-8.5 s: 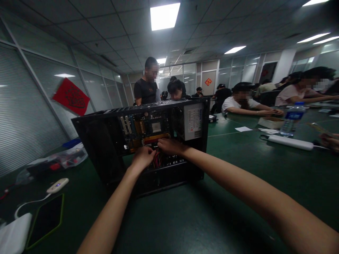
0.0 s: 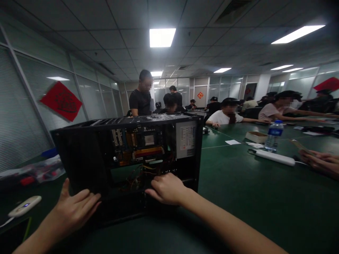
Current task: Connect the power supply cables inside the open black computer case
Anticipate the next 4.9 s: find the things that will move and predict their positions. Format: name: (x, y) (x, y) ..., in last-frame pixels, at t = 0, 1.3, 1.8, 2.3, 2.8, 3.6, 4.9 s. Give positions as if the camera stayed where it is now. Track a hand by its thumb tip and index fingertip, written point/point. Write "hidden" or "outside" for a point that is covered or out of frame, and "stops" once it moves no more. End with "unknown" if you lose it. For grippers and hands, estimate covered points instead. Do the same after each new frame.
thick red and multicolored motherboard power cable: (153, 171) (153, 171) (153, 171) (149, 170) (147, 162) (142, 167) (152, 170)
left hand: (95, 202)/(100, 201) (109, 205)/(99, 203) (107, 204)/(100, 203) (105, 208)/(107, 199) (136, 182)/(129, 146) (146, 157)/(149, 147) (147, 168)/(153, 146)
right hand: (147, 192)/(156, 189) (160, 183)/(169, 179) (159, 173)/(165, 177) (150, 175)/(152, 178) (144, 152)/(142, 155) (143, 158)/(140, 154) (151, 147)/(149, 152)

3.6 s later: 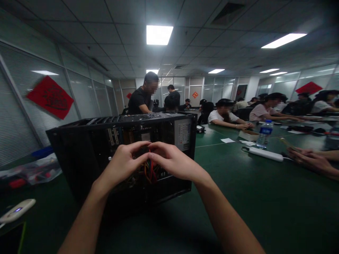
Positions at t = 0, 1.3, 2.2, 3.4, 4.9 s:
thick red and multicolored motherboard power cable: (151, 164) (161, 166) (165, 172) (162, 173) (152, 167)
left hand: (151, 155)/(152, 144) (152, 166)/(157, 144) (155, 169)/(157, 146) (156, 171)/(161, 150) (143, 161)/(145, 160)
right hand: (148, 156)/(144, 152) (155, 145)/(153, 150) (158, 170)/(148, 156) (157, 166)/(151, 147) (158, 159)/(155, 158)

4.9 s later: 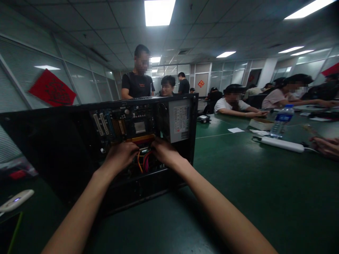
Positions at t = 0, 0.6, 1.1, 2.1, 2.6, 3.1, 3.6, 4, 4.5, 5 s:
right hand: (154, 150)/(151, 149) (152, 154)/(150, 153) (151, 155)/(150, 154) (143, 152)/(143, 152) (144, 151)/(143, 151) (144, 150)/(144, 150) (145, 149)/(145, 149) stops

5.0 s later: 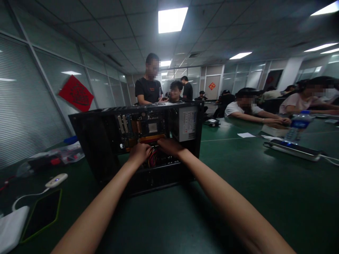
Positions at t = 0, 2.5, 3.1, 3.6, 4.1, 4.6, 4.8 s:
black computer case: (142, 148) (227, 148) (231, 147) (224, 143) (205, 141) (155, 151) (144, 154)
left hand: (151, 149)/(151, 150) (266, 178)/(264, 170) (269, 184)/(271, 178) (254, 173)/(253, 165) unknown

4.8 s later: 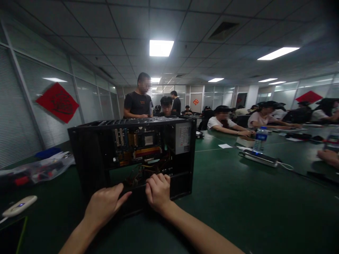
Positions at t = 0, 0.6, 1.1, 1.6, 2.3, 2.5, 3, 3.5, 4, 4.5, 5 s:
yellow and red power wires with white connector: (142, 173) (139, 175) (143, 159) (146, 158) (147, 150) (146, 155) (143, 149) (142, 160) (150, 156) stops
left hand: (128, 192)/(120, 194) (127, 179)/(126, 180) (132, 175)/(134, 175) (137, 156)/(137, 158) (134, 161)/(135, 163) (130, 150)/(131, 154) (129, 146)/(124, 153) (132, 144)/(124, 156) (135, 160)/(137, 156) (140, 170)/(144, 161) (145, 165)/(144, 161)
right hand: (146, 185)/(146, 185) (142, 187)/(146, 187) (149, 170)/(150, 172) (147, 170)/(144, 161) (147, 151)/(146, 151) (144, 155)/(143, 154) (151, 145)/(149, 144) (135, 159)/(133, 161) (153, 139)/(151, 149) (148, 144)/(145, 155) (149, 145)/(146, 154)

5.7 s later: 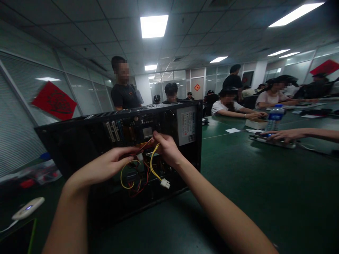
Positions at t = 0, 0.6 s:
right hand: (154, 131)/(152, 142) (147, 139)/(146, 151)

